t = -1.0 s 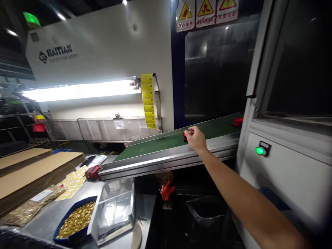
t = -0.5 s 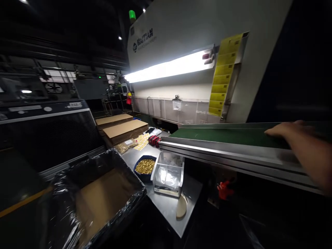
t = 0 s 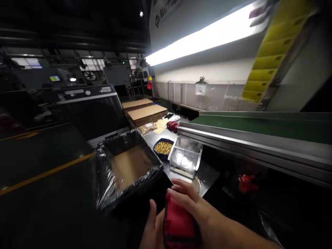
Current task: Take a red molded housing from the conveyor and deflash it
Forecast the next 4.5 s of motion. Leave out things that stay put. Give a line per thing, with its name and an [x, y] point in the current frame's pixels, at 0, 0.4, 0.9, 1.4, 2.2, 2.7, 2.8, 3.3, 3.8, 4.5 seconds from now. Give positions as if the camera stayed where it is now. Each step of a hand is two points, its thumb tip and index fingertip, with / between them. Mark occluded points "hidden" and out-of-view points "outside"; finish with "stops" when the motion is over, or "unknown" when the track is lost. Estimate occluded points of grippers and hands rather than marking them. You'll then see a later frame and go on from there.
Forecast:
red and black molded housing: [180, 221] [164, 229] [162, 229] [170, 230] [174, 231] [173, 230] [173, 230] [165, 238] [166, 238] [170, 225]
right hand: outside/[171, 190] [189, 211]/[187, 195] outside/[174, 204] [176, 241]/[168, 222] outside/[172, 220] [186, 247]/[171, 221] [184, 243]/[171, 223] [177, 244]/[166, 230] outside/[166, 235] [174, 229]/[177, 214]

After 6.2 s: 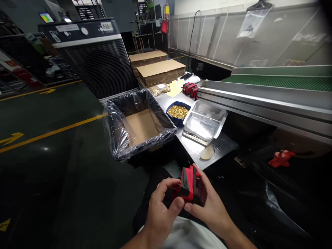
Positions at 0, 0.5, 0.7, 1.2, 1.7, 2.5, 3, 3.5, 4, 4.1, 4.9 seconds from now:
red and black molded housing: [189, 185] [187, 193] [186, 197] [184, 195] [186, 197] [190, 187] [189, 190] [189, 192] [187, 192] [187, 193] [183, 196]
left hand: [183, 198]/[180, 184] [187, 189]/[182, 198] [182, 177]/[177, 194] [178, 178]/[180, 189] [180, 189]/[182, 186] [191, 204]/[189, 183] [188, 199]/[188, 192] [182, 184]/[182, 199] [173, 178]/[181, 192] [176, 179]/[183, 193] [175, 176]/[179, 195]
right hand: [185, 202]/[195, 166] [190, 215]/[192, 170] [189, 218]/[188, 172] [186, 217]/[189, 172] [188, 216]/[191, 175] [188, 204]/[198, 170] [189, 206]/[200, 172] [188, 206]/[201, 177] [184, 209]/[195, 174] [185, 210]/[194, 174] [186, 218]/[189, 176]

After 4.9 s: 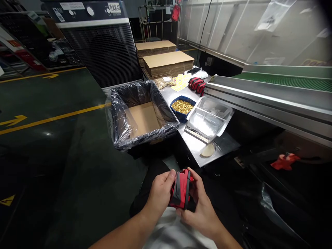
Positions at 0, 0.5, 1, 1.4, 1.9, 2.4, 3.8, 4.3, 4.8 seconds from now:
left hand: [176, 169]/[177, 187] [176, 179]/[179, 193] [177, 175]/[174, 191] [180, 174]/[178, 185] [185, 178]/[184, 187] [181, 182]/[182, 197] [179, 179]/[179, 186] [175, 171]/[176, 184] [181, 184]/[181, 185]
right hand: [182, 209]/[189, 170] [188, 207]/[195, 168] [189, 209]/[192, 171] [186, 206]/[190, 169] [187, 210]/[190, 169] [188, 214]/[192, 169] [187, 210]/[192, 168] [184, 213]/[188, 170] [185, 209]/[191, 168]

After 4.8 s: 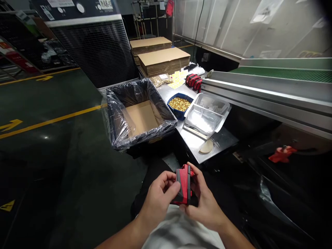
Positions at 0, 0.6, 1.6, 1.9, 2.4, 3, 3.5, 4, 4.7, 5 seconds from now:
red and black molded housing: [183, 185] [181, 190] [183, 191] [184, 195] [180, 193] [179, 188] [181, 194] [176, 199] [172, 194] [177, 205]
small metal nippers: [217, 144] [217, 144] [217, 144] [217, 144] [217, 144] [223, 142] [226, 147] [230, 153] [209, 166] [204, 186]
left hand: [180, 181]/[180, 182] [174, 171]/[178, 179] [197, 225]/[184, 170] [195, 219]/[183, 173] [185, 203]/[175, 173] [184, 194]/[176, 168] [180, 210]/[177, 172] [166, 220]/[172, 170] [172, 220]/[174, 170] [174, 222]/[187, 180]
right hand: [185, 206]/[190, 165] [189, 208]/[187, 167] [198, 174]/[191, 174] [201, 172]/[192, 173] [215, 152]/[211, 153] [223, 143]/[224, 142] [226, 147]/[228, 146] [236, 150]/[231, 150] [212, 166]/[207, 159] [208, 192]/[204, 180]

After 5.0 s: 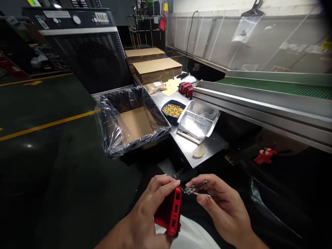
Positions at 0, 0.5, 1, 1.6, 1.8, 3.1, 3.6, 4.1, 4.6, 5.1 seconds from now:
red and black molded housing: [170, 210] [169, 211] [171, 214] [173, 214] [173, 215] [173, 214] [154, 201] [149, 197] [156, 191] [154, 175]
small metal nippers: [195, 189] [192, 190] [193, 193] [191, 196] [190, 197] [191, 195] [200, 163] [215, 148] [212, 148] [211, 146]
left hand: [167, 229]/[179, 184] [164, 230]/[179, 186] [164, 229]/[182, 186] [162, 230]/[183, 188] [164, 230]/[185, 190] [172, 217]/[180, 188] [139, 219]/[150, 169] [130, 199]/[147, 165] [139, 187]/[152, 159] [143, 191]/[151, 161]
right hand: [198, 195]/[195, 184] [198, 195]/[195, 184] [198, 198]/[195, 188] [198, 204]/[194, 191] [196, 205]/[193, 193] [199, 198]/[198, 189] [202, 163]/[205, 159] [210, 149]/[215, 150] [210, 147]/[213, 148] unknown

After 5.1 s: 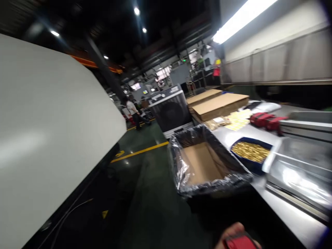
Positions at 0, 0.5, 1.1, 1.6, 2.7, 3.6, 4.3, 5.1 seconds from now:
red and black molded housing: [241, 243] outside outside outside outside outside outside outside
beige half-round pad: [322, 248] outside outside outside [317, 235] stops
left hand: outside/[230, 218] [207, 220]/[220, 213] [222, 230]/[238, 232] [224, 227]/[239, 230] outside/[248, 228] outside/[234, 230] outside outside/[249, 247]

